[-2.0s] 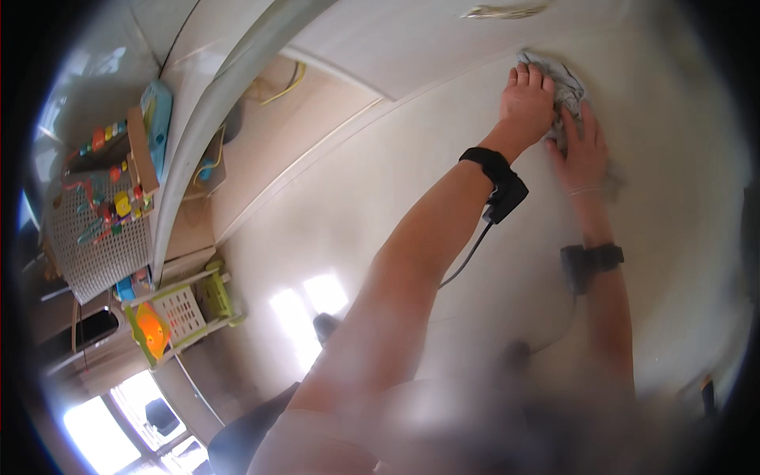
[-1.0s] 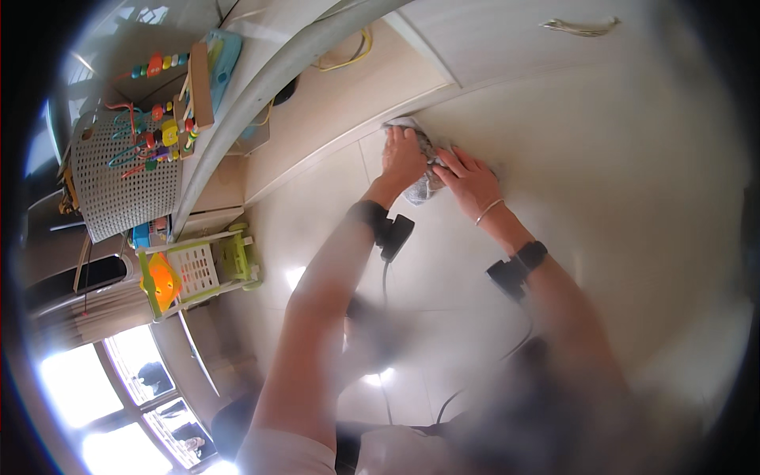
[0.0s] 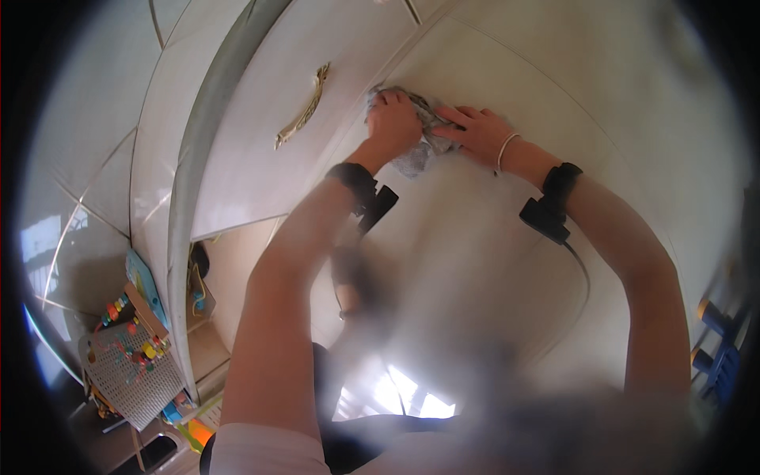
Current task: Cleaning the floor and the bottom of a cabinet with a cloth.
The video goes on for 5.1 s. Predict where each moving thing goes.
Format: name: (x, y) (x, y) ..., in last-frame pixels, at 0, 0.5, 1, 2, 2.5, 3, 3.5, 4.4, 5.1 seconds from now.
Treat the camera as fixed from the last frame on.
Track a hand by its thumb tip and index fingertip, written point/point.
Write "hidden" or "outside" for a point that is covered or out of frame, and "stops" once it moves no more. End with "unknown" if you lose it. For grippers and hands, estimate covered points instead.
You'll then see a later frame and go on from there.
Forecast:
gray cleaning cloth: (427, 128) (462, 71) (558, 98) (589, 243) (615, 269) (542, 143) (471, 129) (455, 258) (538, 167)
left hand: (416, 123)/(399, 101) (455, 62)/(446, 38) (552, 80)/(561, 63) (587, 226)/(605, 215) (611, 257)/(625, 247) (518, 119)/(524, 108) (458, 138)/(453, 106) (438, 256)/(432, 233) (517, 159)/(507, 132)
right hand: (465, 138)/(437, 128) (485, 87)/(470, 69) (586, 133)/(571, 102) (586, 280)/(586, 258) (620, 308)/(618, 282) (561, 197)/(551, 165) (490, 180)/(475, 152) (483, 253)/(467, 259) (553, 195)/(543, 177)

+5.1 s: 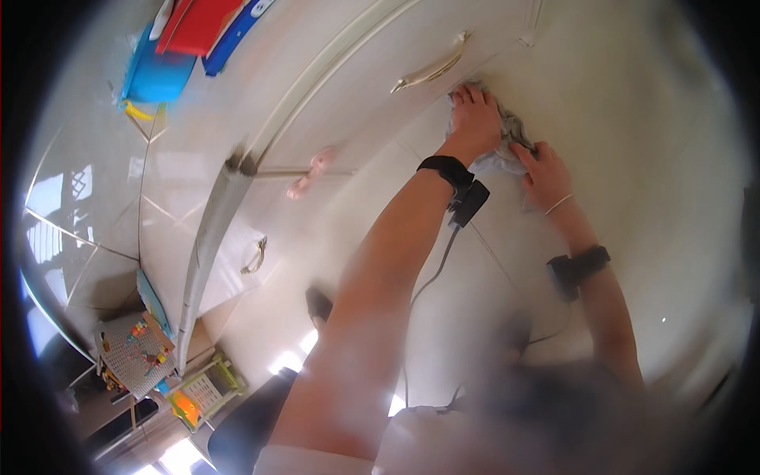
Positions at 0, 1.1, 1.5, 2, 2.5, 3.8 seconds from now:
gray cleaning cloth: (508, 137) (481, 141) (380, 232) (552, 87) (486, 207) (522, 42)
left hand: (485, 127)/(475, 96) (463, 138)/(453, 111) (374, 228)/(356, 211) (528, 79)/(524, 54) (468, 194)/(476, 165) (536, 89)/(525, 59)
right hand: (524, 171)/(510, 147) (493, 168)/(500, 161) (400, 242)/(397, 236) (570, 119)/(563, 95) (507, 234)/(497, 221) (542, 29)/(541, 21)

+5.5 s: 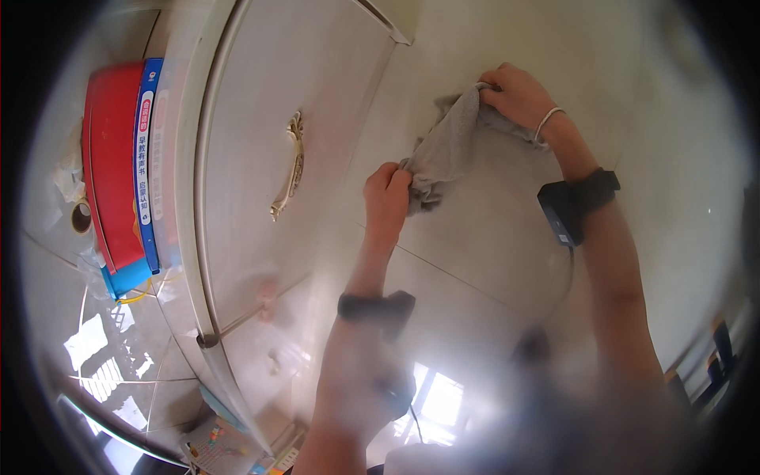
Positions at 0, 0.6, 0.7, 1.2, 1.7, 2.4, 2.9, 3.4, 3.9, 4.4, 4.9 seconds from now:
gray cleaning cloth: (451, 140) (407, 66) (402, 108) (393, 113) (369, 121) (390, 146) (405, 106) (365, 253) (355, 179) (392, 134) (403, 153)
left hand: (412, 173)/(407, 166) (408, 136)/(388, 111) (412, 179)/(391, 160) (413, 160)/(390, 136) (411, 169)/(391, 155) (416, 170)/(399, 151) (415, 147)/(401, 134) (378, 279)/(361, 266) (406, 208)/(387, 196) (416, 180)/(407, 158) (413, 210)/(400, 188)
right hand: (478, 85)/(476, 79) (385, 82)/(394, 68) (390, 113)/(397, 100) (388, 70)/(394, 51) (372, 123)/(375, 108) (380, 98)/(380, 66) (393, 65)/(391, 45) (348, 208)/(341, 171) (365, 148)/(356, 113) (372, 104)/(373, 78) (400, 118)/(402, 90)

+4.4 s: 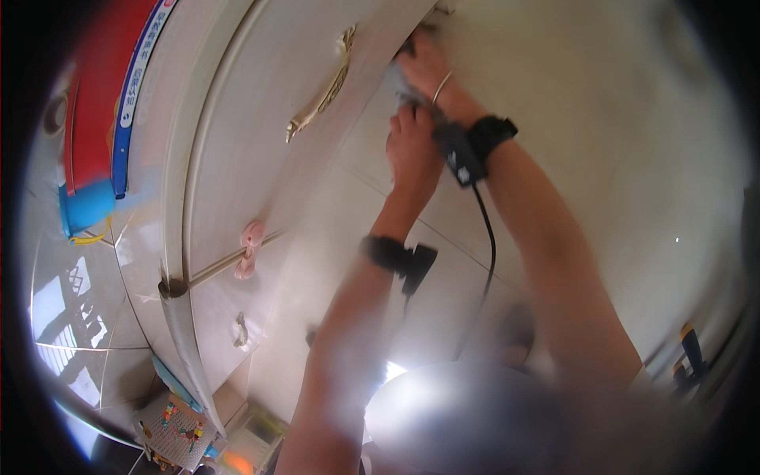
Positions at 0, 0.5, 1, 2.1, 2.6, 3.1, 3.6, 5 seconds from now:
gray cleaning cloth: (410, 89) (420, 107) (330, 273) (398, 227) (331, 330) (396, 153) (347, 278) (370, 136)
left hand: (429, 137)/(425, 113) (420, 168)/(412, 142) (380, 301)/(363, 287) (396, 259)/(386, 240) (349, 359)/(335, 353) (396, 194)/(389, 179) (375, 295)/(362, 285) (365, 186)/(345, 173)
right hand: (393, 58)/(399, 34) (424, 74)/(430, 49) (324, 269)/(319, 264) (401, 189)/(396, 166) (312, 334)/(309, 332) (402, 108)/(391, 93) (341, 254)/(330, 250) (375, 61)/(386, 60)

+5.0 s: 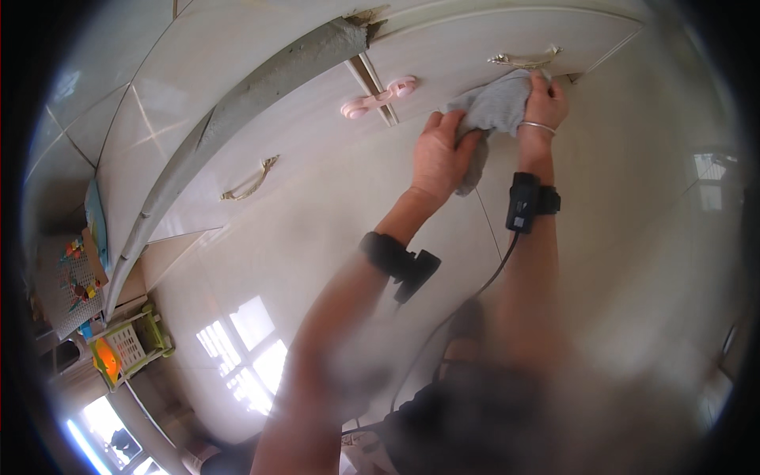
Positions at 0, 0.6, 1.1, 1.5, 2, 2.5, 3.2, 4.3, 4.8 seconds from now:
gray cleaning cloth: (489, 109) (440, 147) (268, 220) (340, 199) (227, 252) (194, 196) (194, 217) (174, 189) (207, 186)
left hand: (469, 136)/(459, 117) (422, 181)/(417, 165) (255, 236)/(257, 227) (315, 227)/(316, 227) (221, 278)/(229, 270) (210, 203)/(203, 187) (211, 220)/(207, 209) (180, 202)/(177, 195) (210, 203)/(211, 197)
right hand: (527, 71)/(526, 77) (449, 89)/(459, 80) (302, 172)/(310, 174) (366, 122)/(365, 119) (228, 217)/(228, 212) (227, 211)/(206, 201) (183, 212)/(173, 203) (187, 183)/(174, 181) (215, 180)/(212, 163)

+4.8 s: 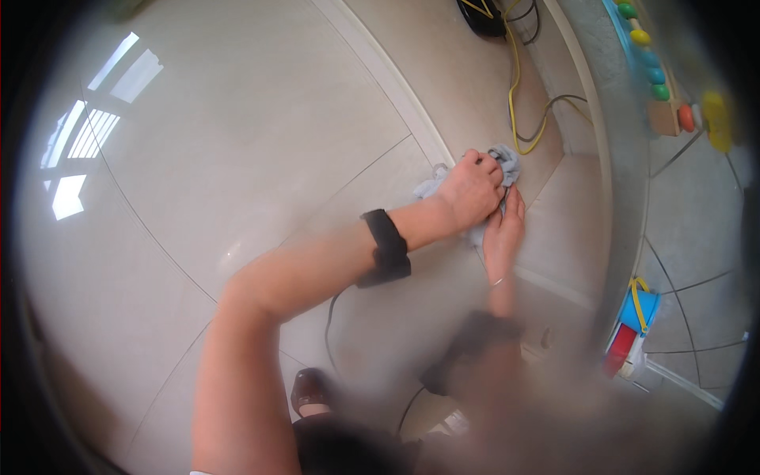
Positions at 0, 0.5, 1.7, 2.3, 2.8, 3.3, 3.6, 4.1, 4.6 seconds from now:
gray cleaning cloth: (499, 172) (477, 113) (514, 112) (519, 104) (529, 155) (521, 182) (537, 141) (492, 124) (459, 88)
left hand: (488, 190)/(488, 183) (481, 135)/(482, 128) (499, 138)/(503, 129) (492, 115)/(493, 110) (509, 183)/(512, 175) (494, 191)/(495, 185) (506, 173)/(510, 168) (459, 170)/(468, 162) (374, 97)/(387, 62)
right hand: (506, 194)/(516, 179) (491, 142)/(501, 121) (503, 135)/(515, 134) (518, 130)/(523, 124) (527, 176)/(542, 173) (502, 196)/(515, 199) (534, 151)/(542, 153) (479, 137)/(500, 131) (445, 105)/(470, 90)

